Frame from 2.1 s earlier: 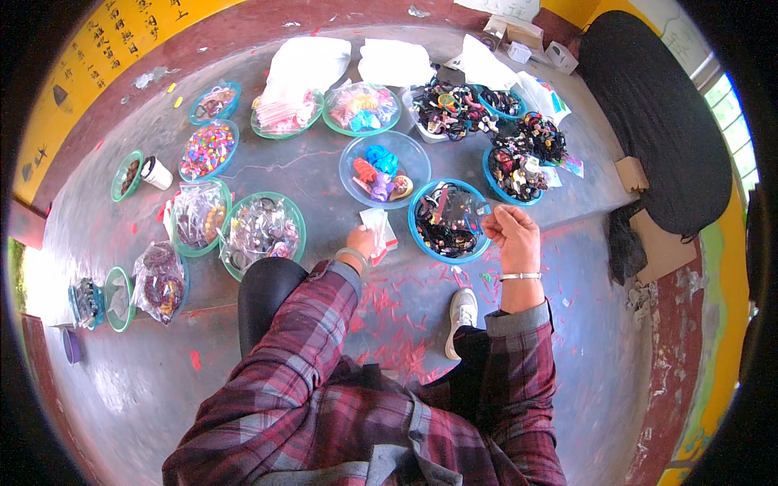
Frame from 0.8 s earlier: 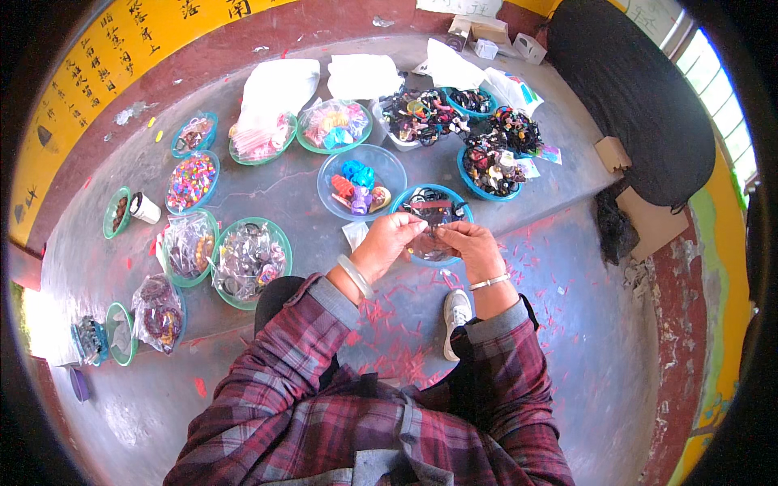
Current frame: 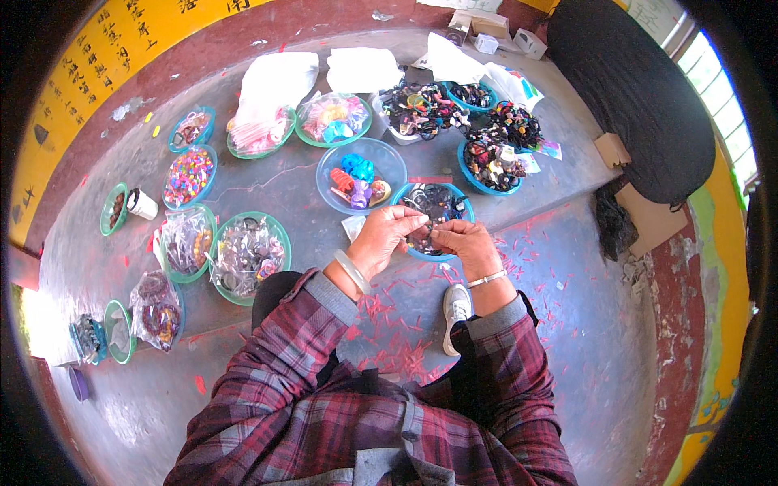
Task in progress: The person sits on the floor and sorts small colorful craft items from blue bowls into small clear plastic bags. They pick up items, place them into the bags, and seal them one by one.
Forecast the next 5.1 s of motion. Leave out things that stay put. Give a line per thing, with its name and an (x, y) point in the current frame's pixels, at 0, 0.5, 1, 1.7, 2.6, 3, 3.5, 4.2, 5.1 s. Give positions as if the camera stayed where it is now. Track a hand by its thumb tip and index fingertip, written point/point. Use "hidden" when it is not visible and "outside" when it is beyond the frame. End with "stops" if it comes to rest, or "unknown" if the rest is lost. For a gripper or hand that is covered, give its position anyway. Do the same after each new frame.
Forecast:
small clear plastic bag with red strip: (430, 221) (429, 221) (433, 202) (428, 219) (429, 215) (429, 209) (414, 203) (433, 215) (430, 216)
left hand: (421, 218)/(425, 220) (418, 212)/(423, 216) (429, 233)/(425, 219) (419, 212)/(420, 215) (424, 218)/(424, 218) (420, 215)/(423, 212) (429, 218)/(433, 220) (427, 220)/(434, 225) (417, 214)/(421, 216)
right hand: (435, 233)/(434, 232) (437, 228)/(437, 229) (430, 216)/(423, 213) (436, 226)/(431, 225) (434, 227)/(434, 226) (434, 228)/(436, 228) (431, 231)/(442, 229) (443, 231)/(441, 230) (434, 238)/(433, 236)

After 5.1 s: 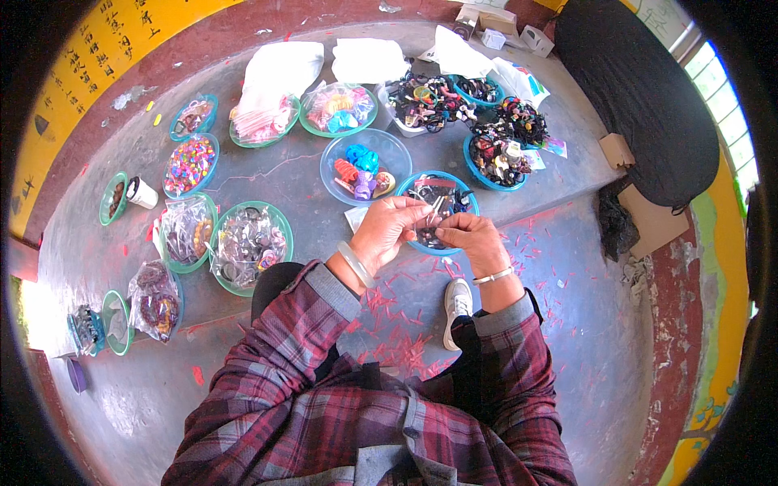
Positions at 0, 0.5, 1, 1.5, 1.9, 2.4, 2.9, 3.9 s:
small clear plastic bag with red strip: (436, 209) (444, 211) (441, 219) (441, 215) (424, 215) (425, 212) (415, 206) (407, 188)
left hand: (423, 207)/(428, 209) (431, 214)/(433, 215) (432, 223)/(437, 222) (433, 221)/(441, 217) (424, 215)/(428, 214) (425, 210)/(428, 210) (407, 205)/(412, 203) (401, 179)/(407, 180)
right hand: (440, 232)/(439, 229) (456, 219)/(459, 206) (447, 225)/(448, 216) (445, 229)/(439, 219) (432, 237)/(428, 232) (428, 236)/(427, 230) (415, 239)/(409, 221) (449, 223)/(443, 216)

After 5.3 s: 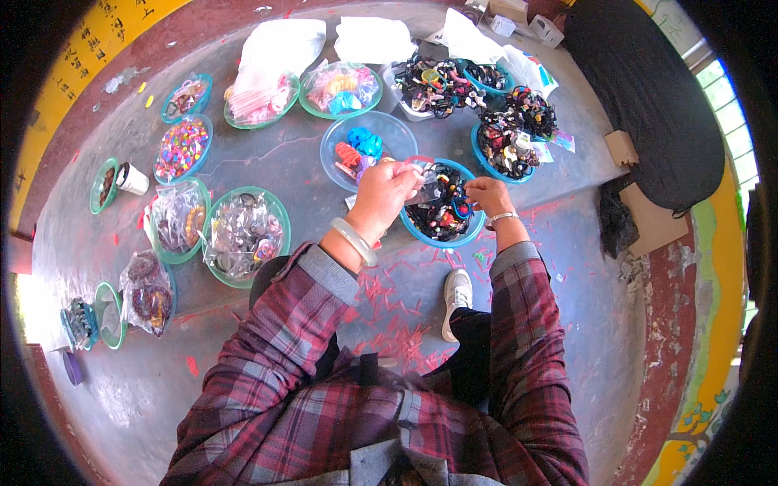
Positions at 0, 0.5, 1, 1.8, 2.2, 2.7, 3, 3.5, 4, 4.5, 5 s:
small clear plastic bag with red strip: (424, 182) (425, 179) (424, 182) (425, 188) (438, 206) (447, 222) (444, 224) stops
black hair tie with charm: hidden hidden hidden (483, 187) (494, 195) (461, 202) (461, 205) (458, 211) (451, 216) stops
left hand: (415, 170)/(419, 172) (417, 172)/(420, 171) (417, 174)/(420, 173) (419, 177)/(426, 176) (433, 197)/(436, 204) (447, 211)/(446, 221) (446, 209)/(448, 220) (441, 216)/(445, 219) (445, 211)/(455, 218) (444, 208)/(454, 214) (443, 216)/(453, 216)
right hand: (467, 191)/(465, 189) (446, 217)/(440, 217) (439, 219)/(436, 216) (497, 179)/(491, 177) (494, 201)/(492, 192) (467, 204)/(469, 194) (460, 207)/(463, 197) (465, 214)/(459, 203) (458, 219)/(454, 207) (469, 216)/(464, 202) (465, 218)/(460, 209)

